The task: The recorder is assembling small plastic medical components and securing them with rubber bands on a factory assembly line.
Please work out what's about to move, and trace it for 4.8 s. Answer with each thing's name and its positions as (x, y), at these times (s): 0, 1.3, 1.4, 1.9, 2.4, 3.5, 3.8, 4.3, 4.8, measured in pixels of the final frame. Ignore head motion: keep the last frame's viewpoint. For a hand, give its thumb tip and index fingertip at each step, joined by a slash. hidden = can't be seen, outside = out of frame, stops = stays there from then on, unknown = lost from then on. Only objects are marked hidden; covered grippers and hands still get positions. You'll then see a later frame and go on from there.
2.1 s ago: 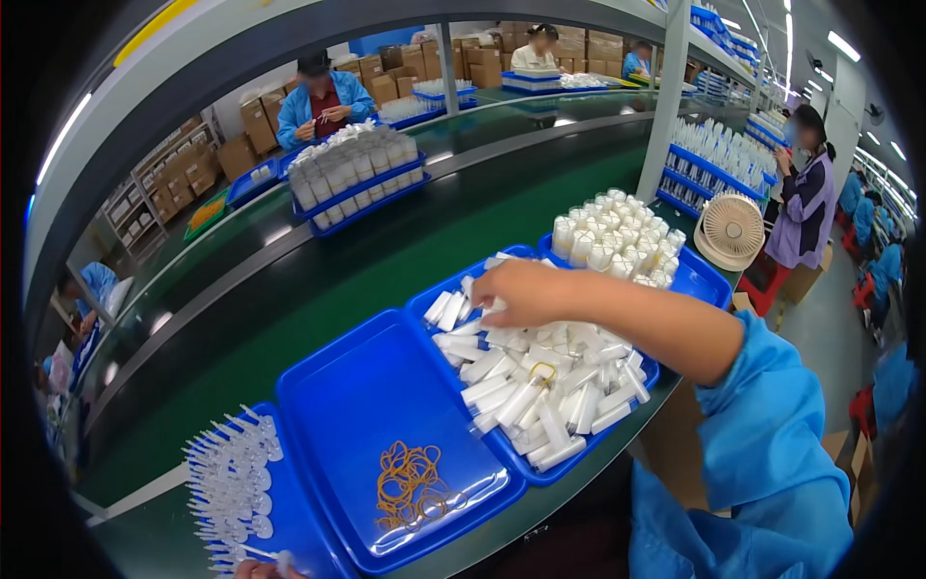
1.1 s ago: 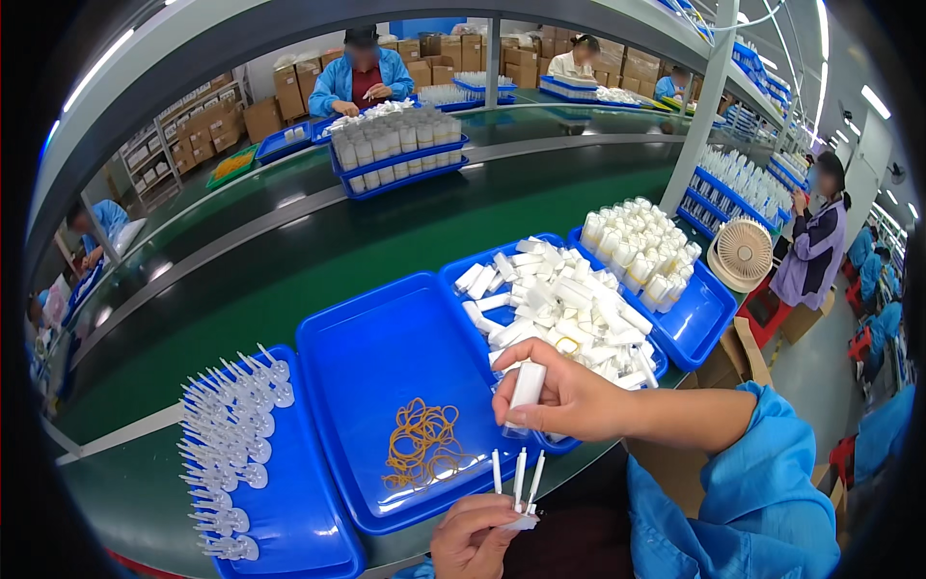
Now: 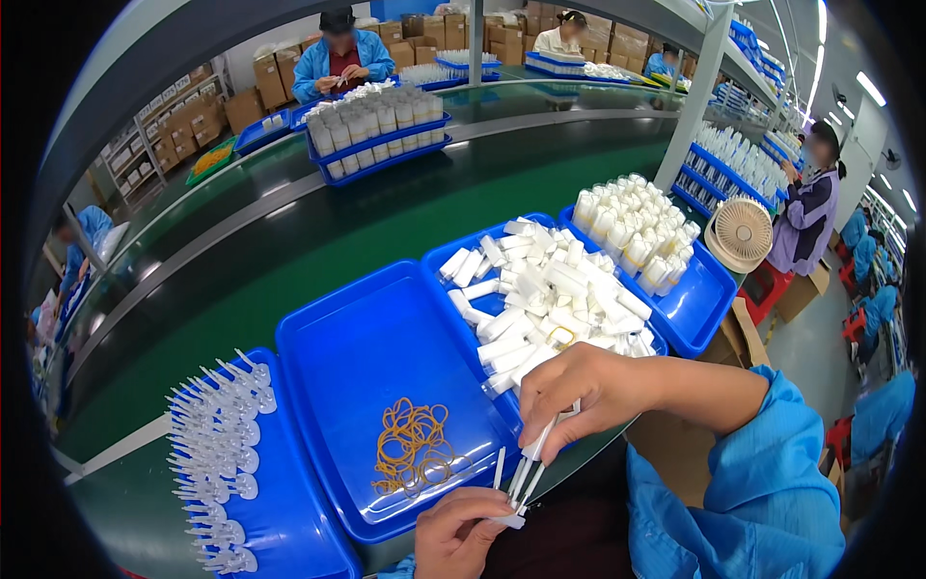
clear pronged plastic base: (509, 512) (489, 508) (489, 508) (488, 511) (509, 512) (484, 512) (494, 522) (512, 515) (525, 515)
white plastic tube: (541, 437) (506, 467) (507, 468) (504, 467) (532, 478) (494, 471) (513, 479) (539, 481) (548, 484)
white plastic tube: (482, 289) (479, 289) (479, 290) (480, 352) (525, 424) (505, 469) (500, 480) (523, 478) hidden
white plastic tube: hidden hidden hidden hidden (510, 295) (506, 292) (503, 313) (517, 420) (534, 435)
left hand: (506, 520)/(506, 509) (494, 512)/(477, 495) (490, 514)/(474, 495) (484, 514)/(475, 502) (505, 517)/(506, 506) (489, 514)/(472, 504) (497, 523)/(487, 512) (507, 515)/(510, 511) (520, 514)/(526, 516)
right hand: (549, 459)/(543, 444) (493, 294)/(484, 278) (498, 292)/(490, 282) (492, 354)/(467, 347) (512, 421)/(498, 415) (509, 306)/(494, 286) (476, 346)/(466, 305) (503, 407)/(482, 396) (517, 418)/(524, 414)

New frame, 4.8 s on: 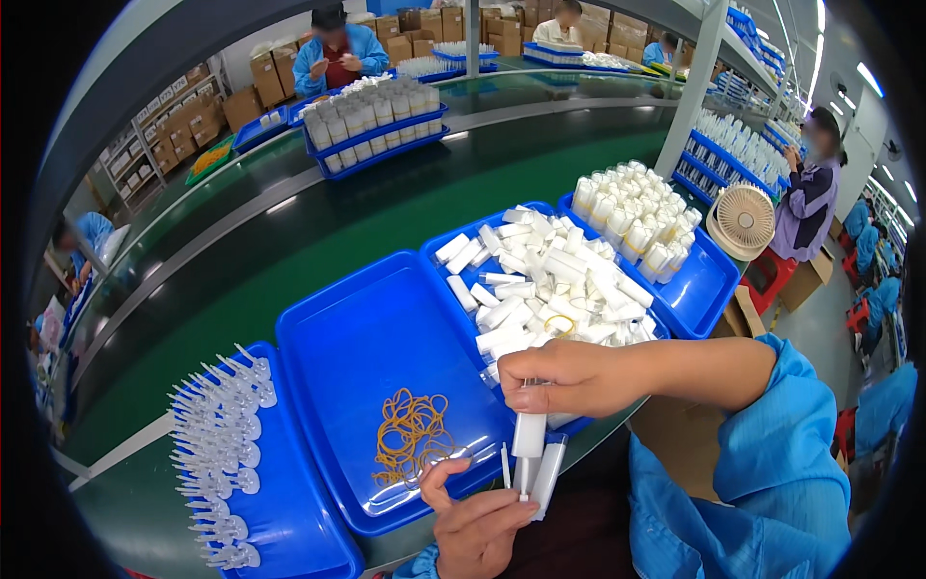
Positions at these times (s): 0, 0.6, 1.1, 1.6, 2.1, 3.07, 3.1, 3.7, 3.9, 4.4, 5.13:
clear pronged plastic base: (525, 507) (515, 499) (482, 505) (497, 510) (513, 520) (517, 524) (516, 527) (463, 555) (440, 553) (396, 520) (468, 513)
white plastic tube: (548, 475) (518, 470) (493, 465) hidden hidden hidden hidden hidden hidden hidden hidden
white plastic tube: hidden hidden hidden (468, 460) (495, 465) hidden hidden hidden hidden hidden hidden
white plastic tube: (531, 424) (519, 455) (477, 460) (495, 469) (528, 477) hidden hidden hidden hidden hidden hidden
white plastic tube: (463, 256) (463, 256) (461, 256) (470, 366) (506, 423) (508, 504) (507, 507) (438, 559) (413, 560) (355, 526) (463, 509)
tan rubber band: hidden hidden hidden hidden hidden hidden hidden hidden (401, 409) (401, 446) (484, 566)
left hand: (520, 506)/(526, 508) (511, 495)/(494, 486) (488, 506)/(468, 500) (497, 509)/(488, 503) (513, 519)/(503, 513) (526, 526)/(423, 493) (526, 528)/(415, 494) (511, 573)/(488, 549) (492, 560)/(463, 533) (432, 501)/(394, 486) (510, 507)/(395, 435)
right hand: (515, 407)/(523, 403) (511, 454)/(518, 450) (471, 266)/(457, 261) (486, 365)/(473, 357) (526, 435)/(497, 433) (534, 510)/(501, 510) (532, 515)/(496, 515) (400, 461)/(379, 448) (393, 408)/(385, 402) (409, 450)/(405, 443) outside

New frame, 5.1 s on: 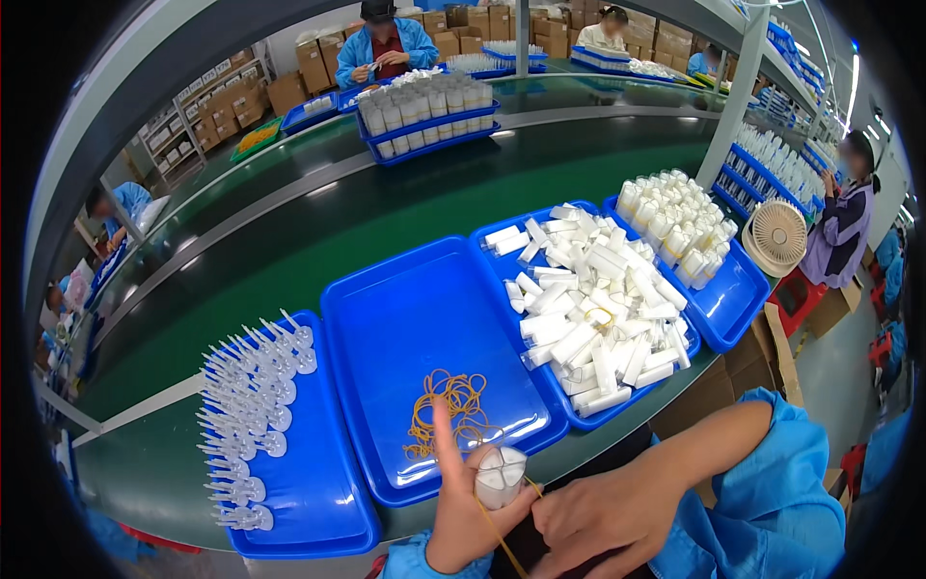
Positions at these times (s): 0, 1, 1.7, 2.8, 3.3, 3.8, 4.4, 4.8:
clear pronged plastic base: (496, 489) (555, 448) (719, 215) hidden hidden hidden hidden hidden
white plastic tube: (499, 476) (577, 446) (724, 208) hidden hidden hidden hidden hidden
clear pronged plastic base: hidden hidden hidden (445, 501) (505, 484) (533, 482) (533, 485) (504, 470)
white plastic tube: hidden hidden hidden (500, 239) (514, 329) (553, 380) (554, 450) (506, 427)
white plastic tube: hidden hidden hidden hidden hidden hidden (530, 277) (525, 306)
left hand: (537, 487)/(434, 407) (562, 514)/(517, 444) (270, 467)/(248, 445) (444, 512)/(407, 492) (505, 496)/(500, 484) (529, 493)/(528, 482) (535, 481)/(518, 466) (509, 475)/(491, 460)
right hand: (590, 573)/(550, 578) (588, 470)/(571, 432) (716, 208)/(728, 200) (517, 255)/(505, 247) (507, 329)/(482, 289) (551, 367)/(531, 362) (556, 439)/(548, 439) (526, 295)/(501, 296)

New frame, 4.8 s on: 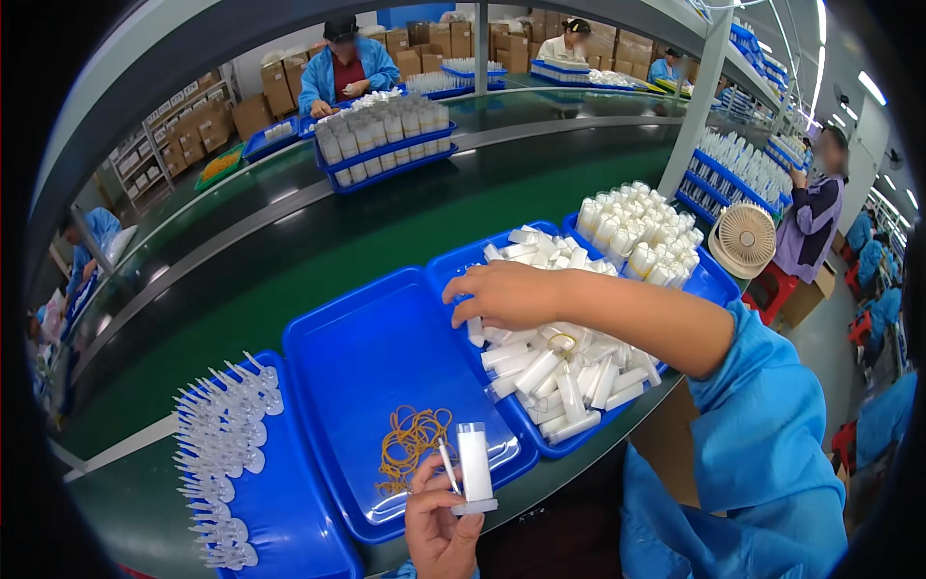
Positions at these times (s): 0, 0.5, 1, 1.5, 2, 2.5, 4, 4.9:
clear pronged plastic base: (475, 505) (496, 524) (512, 530) (504, 536) (509, 550) (473, 519) (506, 531) (490, 524)
white plastic tube: (473, 463) (508, 481) (532, 488) (533, 503) (516, 492) (500, 482) hidden hidden
white plastic tube: (483, 342) (476, 384) (500, 431) (515, 440) (511, 525) (472, 479) hidden (465, 484)
white plastic tube: hidden hidden hidden hidden (492, 328) (498, 325) (511, 497) (488, 490)
left hand: (481, 509)/(461, 496) (500, 525)/(494, 516) (519, 533)/(513, 526) (515, 547)/(512, 534) (518, 544)/(489, 523) (481, 521)/(453, 508) (509, 525)/(489, 520) (500, 526)/(477, 521)
right hand: (488, 324)/(463, 327) (488, 396)/(481, 388) (511, 433)/(502, 431) (545, 466)/(511, 480) (544, 535)/(502, 537) (524, 322)/(499, 317) (498, 489)/(498, 485) (490, 323)/(493, 307)

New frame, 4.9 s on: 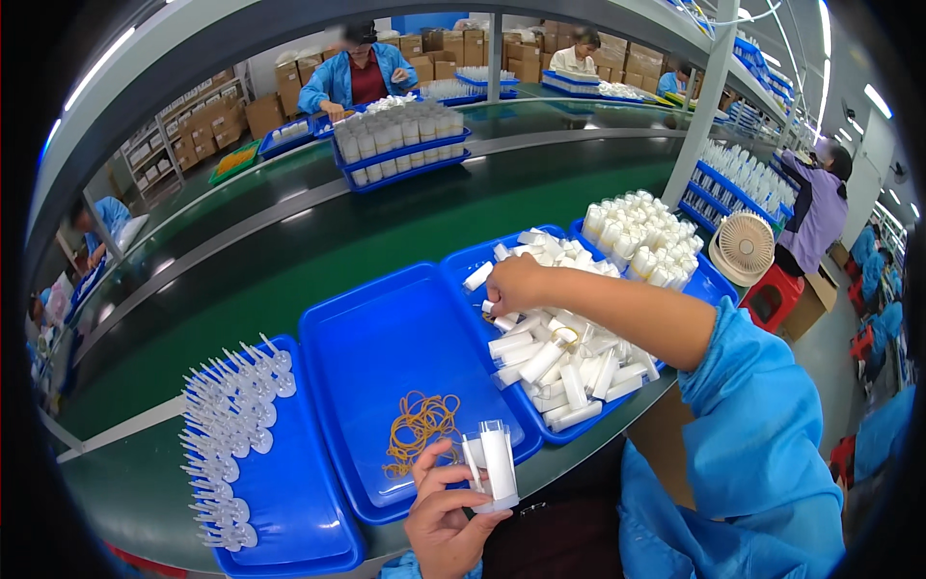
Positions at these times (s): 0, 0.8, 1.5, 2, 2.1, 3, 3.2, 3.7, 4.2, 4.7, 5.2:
clear pronged plastic base: (495, 502) (522, 510) (519, 514) (508, 515) (513, 516) (520, 515) (513, 532) (465, 537) (405, 534) (414, 526) (473, 499)
white plastic tube: (475, 455) (501, 461) (502, 464) (495, 470) (503, 471) hidden hidden hidden hidden hidden hidden
white plastic tube: (496, 460) (533, 464) (535, 469) (525, 473) (533, 474) hidden hidden hidden hidden hidden hidden
white plastic tube: (493, 308) (505, 402) (511, 416) (506, 415) (517, 423) (515, 488) (500, 510) (455, 531) (395, 526) (402, 519) (475, 485)
tan rubber band: hidden hidden hidden hidden hidden hidden hidden (404, 421) (408, 396) (455, 469) (490, 559)
left hand: (504, 506)/(482, 498) (537, 517)/(518, 506) (533, 521)/(514, 508) (522, 523)/(503, 510) (524, 523)/(509, 512) (538, 515)/(487, 495) (527, 542)/(490, 482) (515, 551)/(494, 529) (453, 522)/(427, 512) (456, 563)/(447, 512) (505, 490)/(412, 417)
right hand: (499, 317)/(502, 303) (522, 398)/(474, 378) (526, 413)/(491, 421) (534, 408)/(497, 411) (527, 417)/(500, 428) (514, 491)/(480, 494) (514, 512)/(452, 503) (420, 434)/(398, 425) (403, 384)/(408, 376) (437, 450)/(452, 459) outside

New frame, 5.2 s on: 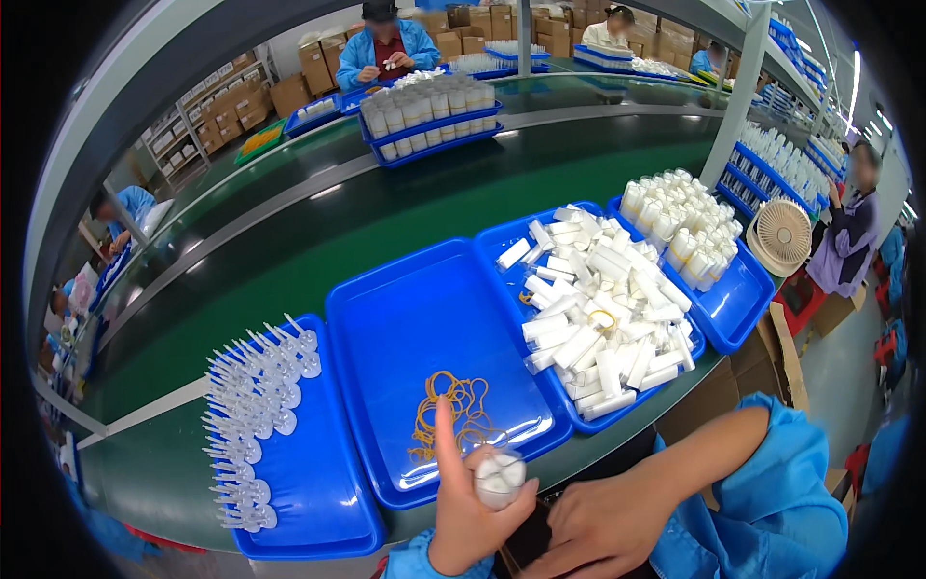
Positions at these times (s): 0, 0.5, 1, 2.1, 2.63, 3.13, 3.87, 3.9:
clear pronged plastic base: (496, 491) (549, 502) (755, 259) (705, 300) (705, 287) stops
white plastic tube: (499, 478) (563, 498) (771, 261) (716, 288) (710, 280) stops
clear pronged plastic base: hidden hidden hidden hidden (248, 518) (406, 515) (503, 480) (504, 479)
left hand: (530, 482)/(437, 405) (555, 502)/(514, 448) (302, 529)/(286, 516) (262, 526)/(247, 512) (262, 530)/(251, 526) (409, 528)/(378, 509) (506, 496)/(490, 475) (507, 495)/(492, 475)
right hand: outside (574, 517)/(540, 479) (763, 269)/(774, 258) (712, 292)/(725, 258) (707, 280)/(724, 246) (504, 355)/(485, 344) (548, 324)/(539, 305) (548, 323)/(537, 304)

